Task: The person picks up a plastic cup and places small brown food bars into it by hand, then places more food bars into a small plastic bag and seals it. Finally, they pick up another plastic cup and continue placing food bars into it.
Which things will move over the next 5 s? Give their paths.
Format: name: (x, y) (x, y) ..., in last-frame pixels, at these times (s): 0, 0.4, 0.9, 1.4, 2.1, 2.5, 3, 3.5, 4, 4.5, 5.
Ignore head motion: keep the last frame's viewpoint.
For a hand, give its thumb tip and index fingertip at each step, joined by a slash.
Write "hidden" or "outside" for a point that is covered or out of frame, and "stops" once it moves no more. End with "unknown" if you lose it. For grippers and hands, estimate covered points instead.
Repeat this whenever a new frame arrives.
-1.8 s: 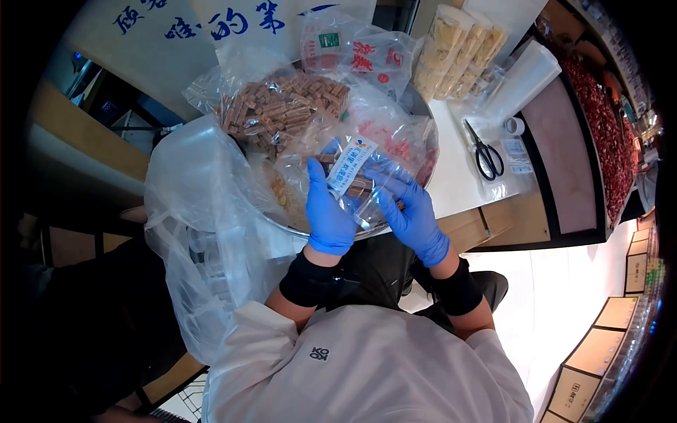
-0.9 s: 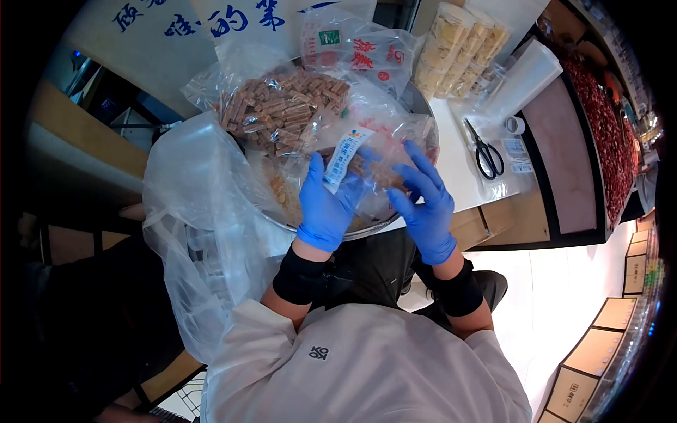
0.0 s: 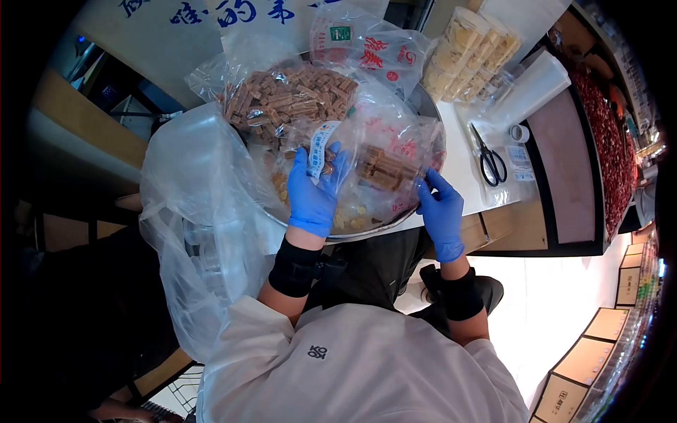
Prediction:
right hand: (419, 179)/(424, 168) (424, 173)/(428, 165) (424, 177)/(426, 171) (423, 173)/(427, 165) (435, 171)/(438, 167) (432, 175)/(438, 169) (432, 172)/(436, 167) (427, 177)/(430, 168) (430, 170)/(435, 163) (422, 172)/(426, 165) (440, 174)/(434, 166)

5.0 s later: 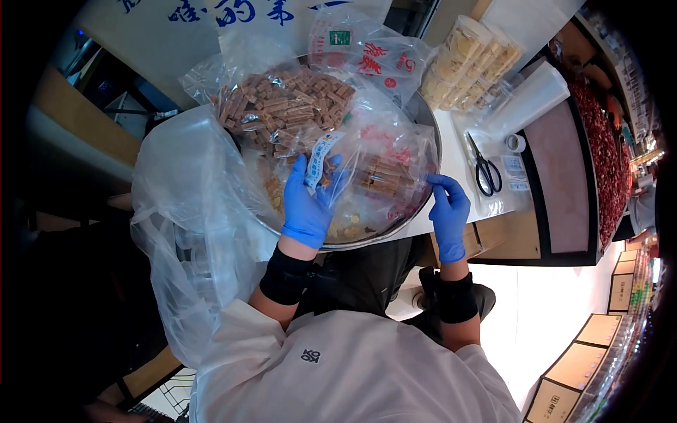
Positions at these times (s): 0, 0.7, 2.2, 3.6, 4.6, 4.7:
right hand: (435, 185)/(430, 176) (430, 200)/(425, 173) (410, 212)/(418, 174) (423, 184)/(427, 177) (413, 200)/(404, 184) (415, 199)/(407, 185)

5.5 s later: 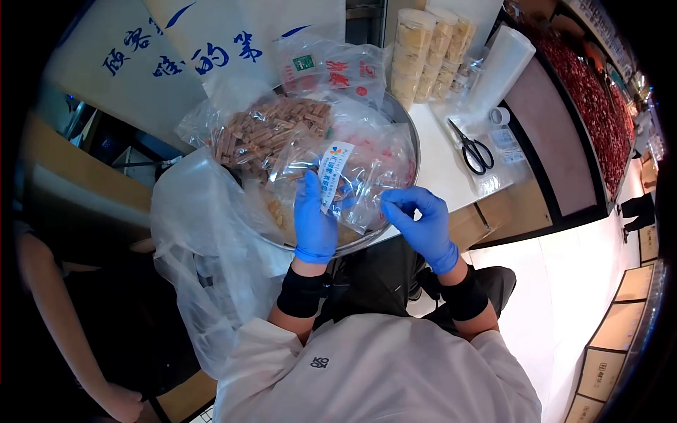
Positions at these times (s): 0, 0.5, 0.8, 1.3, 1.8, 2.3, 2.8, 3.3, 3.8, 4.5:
small clear plastic bag with blue and white label: (330, 176) (345, 178) (348, 181) (353, 178) (346, 181) (351, 180) (345, 184) (317, 179) stops
clear plastic cup: (367, 191) (367, 191) (367, 191) (367, 191) (367, 191) (367, 191) (367, 191) (367, 191) (367, 191) (371, 178)
brown food bar: hidden hidden hidden hidden hidden hidden hidden (400, 188) (417, 177) (396, 181)
left hand: (309, 172)/(329, 160) (325, 172)/(341, 162) (337, 177)/(347, 167) (346, 177)/(354, 172) (354, 182)/(362, 176) (338, 173)/(361, 175) (333, 178)/(355, 175) (309, 175)/(331, 166) stops
right hand: (386, 207)/(386, 194) (384, 204)/(383, 187) (370, 212)/(368, 169) (377, 202)/(382, 160) (361, 210)/(360, 164) (367, 216)/(373, 171) (372, 217)/(378, 177) (390, 204)/(392, 173) (413, 178)/(415, 162) (405, 177)/(408, 170)

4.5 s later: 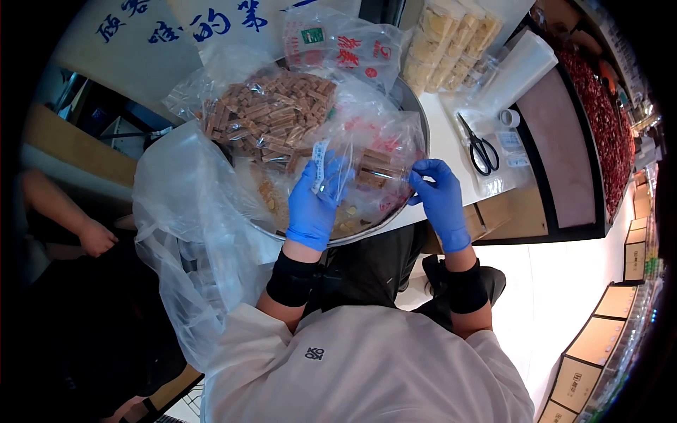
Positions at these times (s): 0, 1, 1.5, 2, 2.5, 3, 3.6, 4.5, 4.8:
small clear plastic bag with blue and white label: (319, 166) (330, 163) (342, 163) (352, 166) (353, 173) (342, 176) (339, 171) (296, 160) (297, 160)
small bunch of brown food bars: hidden hidden hidden hidden hidden hidden (391, 204) (420, 179) (418, 186)
left hand: (310, 161)/(329, 151) (326, 163)/(338, 153) (349, 170)/(350, 150) (360, 174)/(355, 152) (335, 171)/(341, 146) (310, 156)/(314, 125) (304, 158)/(312, 131) (264, 164)/(288, 144) (266, 163)/(291, 143)
right hand: (414, 172)/(417, 164) (415, 176)/(414, 169) (395, 189)/(394, 172) (395, 189)/(401, 178) (400, 199)/(393, 155) (368, 209)/(365, 161) (363, 200)/(368, 168) (425, 190)/(429, 175) (426, 193)/(429, 179)

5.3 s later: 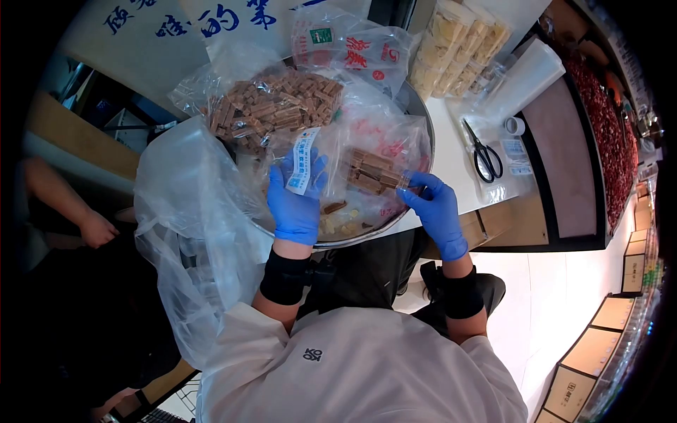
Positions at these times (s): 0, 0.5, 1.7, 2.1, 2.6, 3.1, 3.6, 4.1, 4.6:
small clear plastic bag with blue and white label: (303, 161) (305, 160) (308, 161) (309, 161) (308, 160) (307, 160) (316, 156) (294, 152) (285, 151)
clear plastic cup: (379, 174) (374, 176) (375, 183) (377, 184) (375, 184) (373, 186) (375, 188) (378, 189) (377, 172)
small bunch of brown food bars: (408, 187) (386, 183) hidden hidden hidden hidden hidden hidden hidden
left hand: (272, 162)/(297, 144) (273, 161)/(298, 144) (276, 161)/(300, 146) (277, 160)/(302, 146) (278, 160)/(301, 146) (277, 161)/(302, 146) (293, 155)/(305, 146) (268, 155)/(273, 140) (262, 154)/(264, 139)
right hand: (402, 191)/(407, 178) (405, 195)/(399, 183) (398, 207)/(385, 198) (399, 204)/(388, 197) (403, 206)/(387, 190) (407, 214)/(385, 187) (387, 219)/(373, 194) (399, 176)/(400, 170) (427, 154)/(415, 158)

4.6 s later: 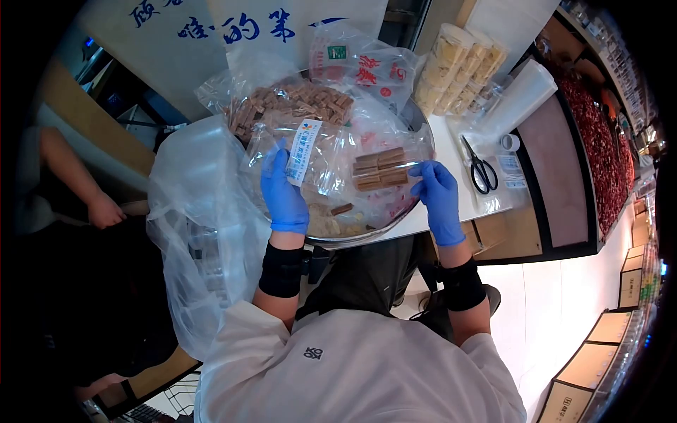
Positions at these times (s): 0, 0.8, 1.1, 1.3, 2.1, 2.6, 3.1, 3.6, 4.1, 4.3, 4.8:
small clear plastic bag with blue and white label: (301, 152) (282, 152) (283, 152) (286, 153) (293, 152) (319, 146) (335, 125) (381, 115) stops
clear plastic cup: (386, 168) (357, 168) (358, 166) (359, 168) (361, 181) (356, 186) (358, 190) (368, 184) (331, 164) (324, 166) (335, 180)
short brown food bar: (342, 209) (342, 209) (342, 209) (342, 209) (342, 209) (342, 209) (342, 209) (342, 209) (342, 209) (337, 211) (370, 214)
left hand: (282, 152)/(283, 139) (260, 153)/(262, 140) (260, 151)/(264, 139) (266, 153)/(266, 140) (272, 150)/(267, 139) (300, 144)/(298, 130) (336, 114)/(318, 90) (372, 204)/(363, 151) (346, 169)/(321, 141) (338, 176)/(310, 144) (342, 199)/(321, 156)
right hand: (428, 161)/(417, 164) (386, 160)/(383, 172) (383, 155)/(389, 168) (386, 159)/(386, 166) (393, 156)/(391, 172) (390, 167)/(395, 177) (390, 170)/(395, 182) (395, 170)/(391, 176) (358, 209)/(356, 206) (352, 214)/(349, 213) (383, 214)/(380, 209)

